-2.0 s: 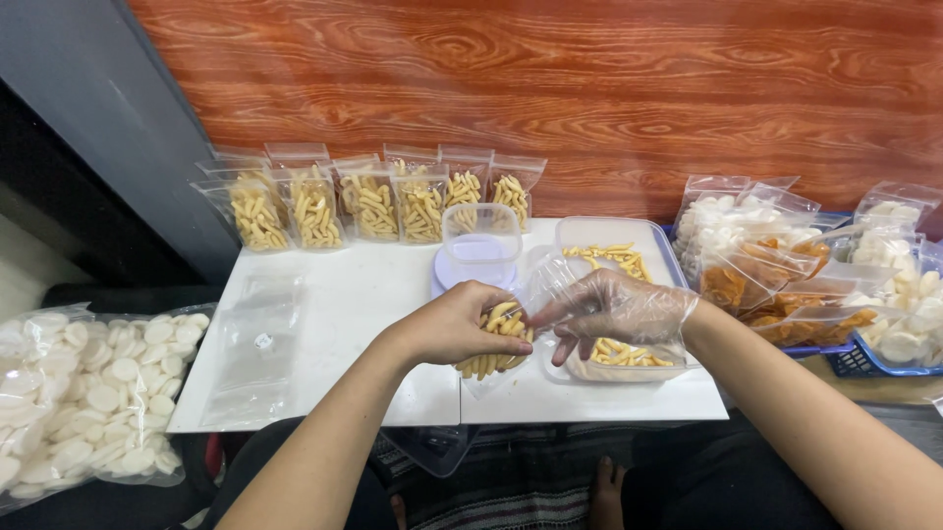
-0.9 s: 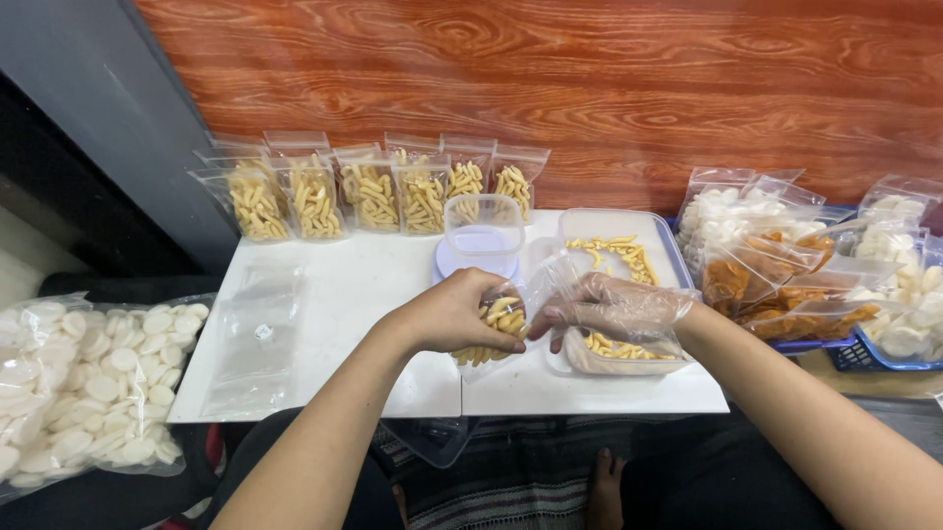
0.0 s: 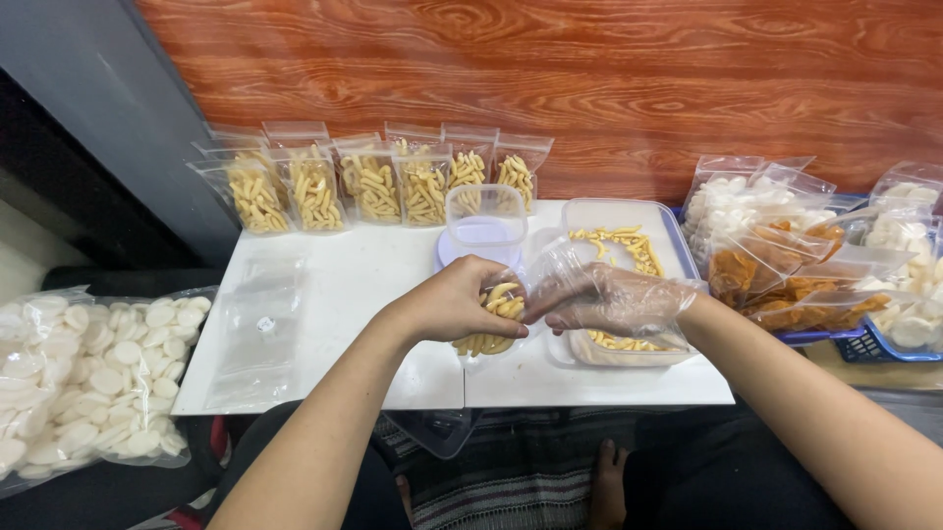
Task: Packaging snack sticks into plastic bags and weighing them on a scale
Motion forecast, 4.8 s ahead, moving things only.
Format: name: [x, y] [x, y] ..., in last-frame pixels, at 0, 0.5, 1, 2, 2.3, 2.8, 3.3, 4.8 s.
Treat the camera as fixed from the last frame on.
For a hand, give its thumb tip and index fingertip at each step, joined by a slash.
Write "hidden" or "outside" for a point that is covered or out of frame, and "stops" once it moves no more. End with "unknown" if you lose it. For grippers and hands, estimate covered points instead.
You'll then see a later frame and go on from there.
clear zip bag partly filled with snack sticks: [494, 318] [495, 322] [491, 320] [493, 314] [488, 321] [488, 282] [510, 169] [475, 232]
left hand: [517, 337]/[524, 306] [528, 325]/[526, 305] [529, 318]/[522, 305] [520, 309]/[515, 298] [516, 318]/[510, 304] [509, 292]/[503, 269] [426, 178]/[426, 160] [491, 338]/[489, 305]
right hand: [548, 325]/[522, 319] [547, 307]/[525, 299] [545, 300]/[521, 285] [544, 295]/[513, 272] [539, 311]/[511, 302] [525, 251]/[519, 241] [559, 157]/[567, 135] [565, 185]/[559, 185]

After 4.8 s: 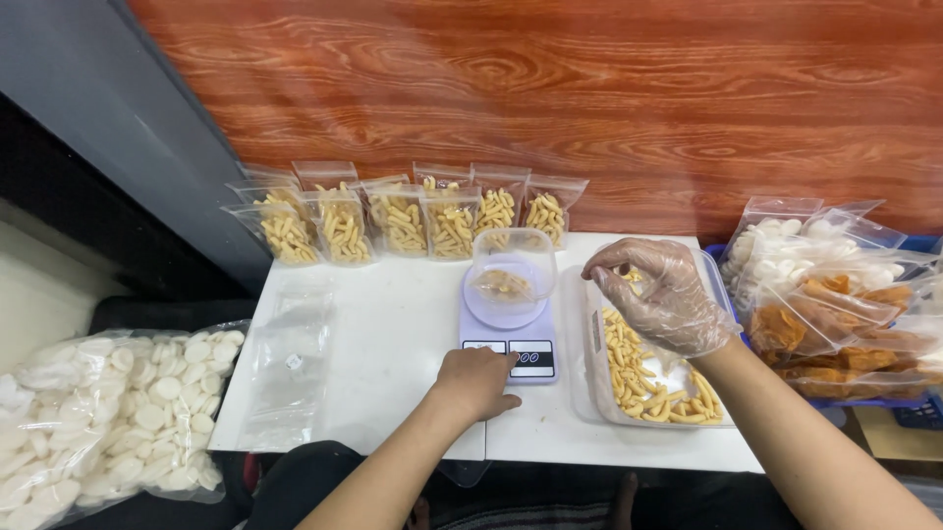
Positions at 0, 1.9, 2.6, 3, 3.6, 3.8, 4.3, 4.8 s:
clear zip bag partly filled with snack sticks: [505, 283] [505, 283] [505, 283] [505, 283] [505, 283] [498, 284] [501, 284] [613, 227]
empty clear zip bag: [289, 374] [289, 374] [289, 374] [289, 374] [289, 374] [289, 374] [278, 343] [338, 262]
left hand: [511, 399]/[511, 358] outside/[238, 519] [382, 486]/[360, 471] [346, 469]/[326, 448] [312, 402]/[236, 340] [312, 400]/[244, 343] [293, 377]/[220, 316] [365, 313]/[329, 257]
right hand: [593, 269]/[587, 270] [568, 318]/[559, 317] [560, 310]/[545, 264] [497, 324]/[477, 296] [510, 310]/[498, 289] [506, 311]/[497, 296] [511, 307]/[503, 304] [667, 230]/[672, 227]

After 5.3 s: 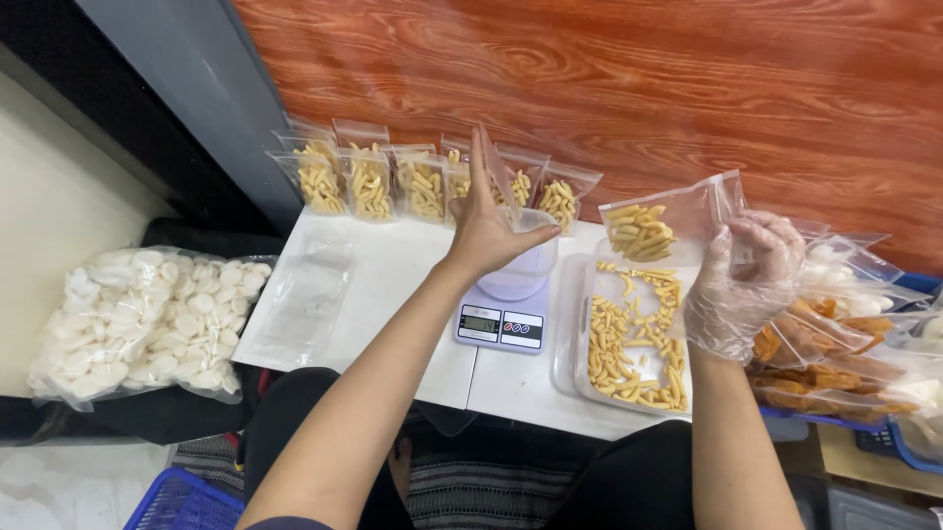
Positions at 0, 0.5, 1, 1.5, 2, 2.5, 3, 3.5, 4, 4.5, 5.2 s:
clear zip bag partly filled with snack sticks: [667, 221] [655, 233] [659, 233] [647, 242] [641, 244] [638, 243] [638, 244] [634, 248] [626, 252] stops
empty clear zip bag: [497, 191] [503, 227] [498, 253] [498, 253] [498, 253] [498, 253] [463, 242] [433, 424] [438, 429] [420, 424] [444, 426]
left hand: [555, 233]/[470, 135] [566, 267]/[478, 174] [442, 291]/[423, 267] [517, 376]/[507, 326] [507, 365]/[505, 327] [492, 279]/[470, 302] [417, 238]/[420, 251] [487, 370]/[510, 327] [489, 370]/[507, 329] [491, 381]/[515, 336] [509, 381]/[525, 334]
right hand: [726, 229]/[727, 227] [714, 229]/[715, 232] [723, 231]/[727, 236] [703, 232]/[708, 239] [698, 231]/[702, 238] [693, 229]/[698, 237] [692, 229]/[698, 234] [682, 231]/[687, 238] [676, 233]/[682, 240] stops

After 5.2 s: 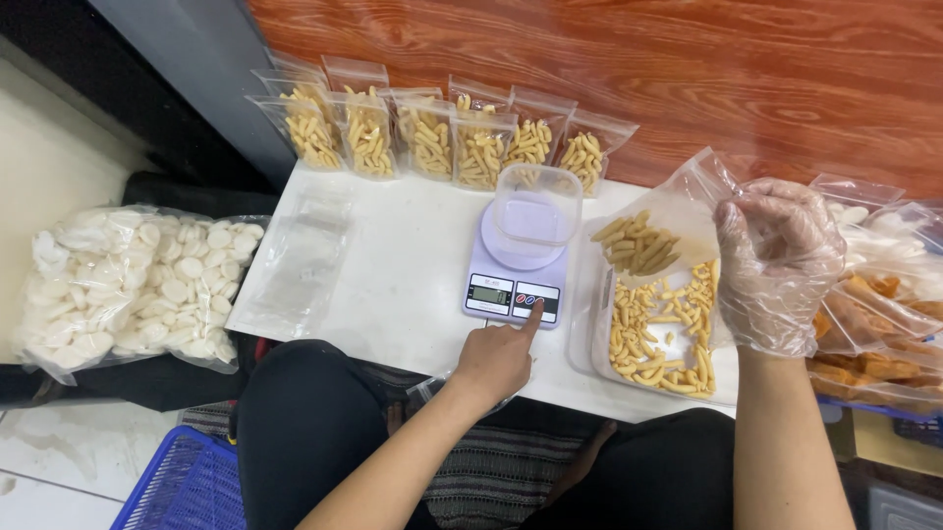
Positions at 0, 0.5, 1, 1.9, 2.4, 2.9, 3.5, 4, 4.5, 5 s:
clear zip bag partly filled with snack sticks: [663, 221] [660, 222] [655, 224] [700, 216] [702, 219] [687, 217] [675, 219] stops
empty clear zip bag: [449, 395] [455, 398] [461, 391] [541, 188] [515, 184] stops
left hand: [520, 354]/[538, 304] [523, 356]/[538, 304] [519, 353]/[537, 303] [521, 173]/[525, 161] [517, 178]/[465, 121] [301, 352]/[307, 341] [467, 397]/[461, 346] [538, 345]/[532, 301] [539, 351]/[533, 300] [504, 244]/[479, 195]
right hand: [728, 200]/[735, 210] [721, 199]/[727, 210] [719, 201]/[726, 211] [773, 195]/[779, 206] [770, 196]/[777, 205] [779, 199]/[786, 207] [748, 197]/[753, 207] stops

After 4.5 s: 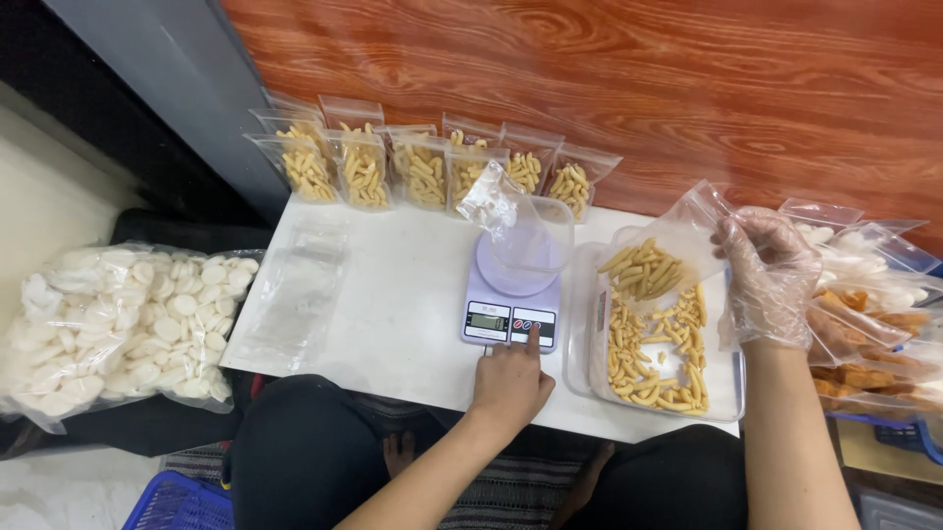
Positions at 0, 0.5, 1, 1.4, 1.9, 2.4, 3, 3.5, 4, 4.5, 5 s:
clear zip bag partly filled with snack sticks: [662, 249] [666, 250] [675, 241] [616, 214] [554, 217] [511, 240] [511, 240] [510, 236] [484, 278] [486, 300] [488, 301]
empty clear zip bag: [508, 216] [508, 216] [446, 171] [345, 290] [345, 300] [354, 309] [365, 327] stops
left hand: [541, 375]/[532, 325] [507, 273]/[482, 227] [433, 190]/[410, 161] [349, 243]/[345, 233] [357, 295]/[360, 276] [365, 292]/[361, 269] [409, 305]/[398, 259] [417, 305]/[408, 262] [530, 293]/[460, 213] [509, 319]/[496, 238] [509, 311]/[490, 256]
right hand: [725, 222]/[734, 229] [728, 226]/[735, 231] [745, 224]/[746, 230] [694, 209]/[699, 204] [596, 200]/[595, 189] [645, 206]/[651, 189] [578, 237]/[575, 216] [516, 255]/[496, 241] [506, 300]/[496, 308] [507, 308]/[498, 295] [517, 306]/[496, 308]

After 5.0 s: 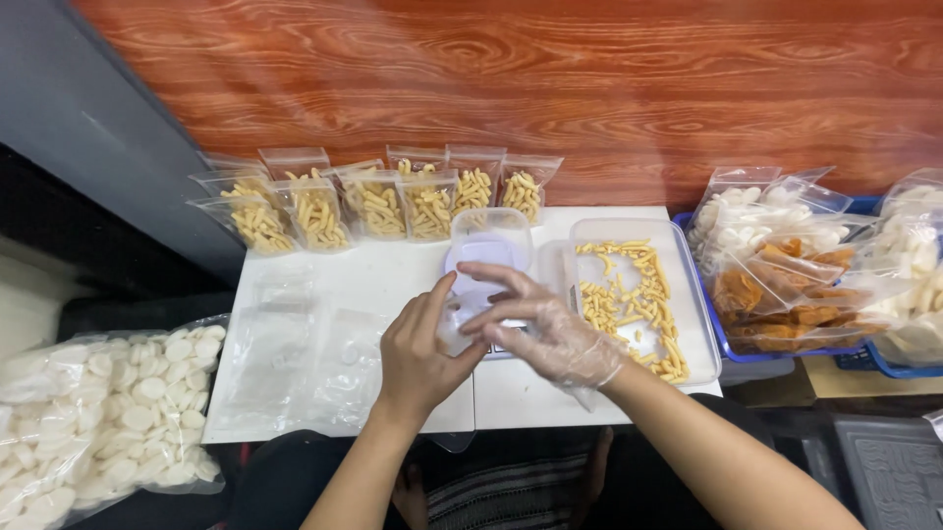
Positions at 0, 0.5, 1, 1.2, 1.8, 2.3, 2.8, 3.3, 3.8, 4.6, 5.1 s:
clear zip bag partly filled with snack sticks: [461, 321] [445, 318] [443, 313] [447, 317] [454, 318] [456, 319] [459, 319] [482, 334] [494, 344] [472, 345] [464, 353]
pinch of yellow snack sticks: hidden hidden hidden hidden hidden hidden hidden [598, 288] [535, 330] hidden hidden
left hand: [484, 326]/[455, 278] [476, 319]/[447, 268] [480, 315]/[433, 277] [486, 316]/[438, 274] [494, 320]/[453, 279] [492, 321]/[454, 279] [497, 326]/[457, 282] [518, 349]/[492, 294] [534, 359]/[515, 303] [525, 356]/[502, 297] [511, 359]/[504, 306]
right hand: [489, 322]/[470, 327] [585, 304]/[590, 269] [587, 313]/[586, 304] [601, 303]/[599, 308] [602, 300]/[604, 307] [609, 343]/[608, 321] [592, 332]/[587, 324] [604, 298]/[597, 291] [543, 334]/[531, 318] [499, 339]/[485, 328] [537, 346]/[497, 338]

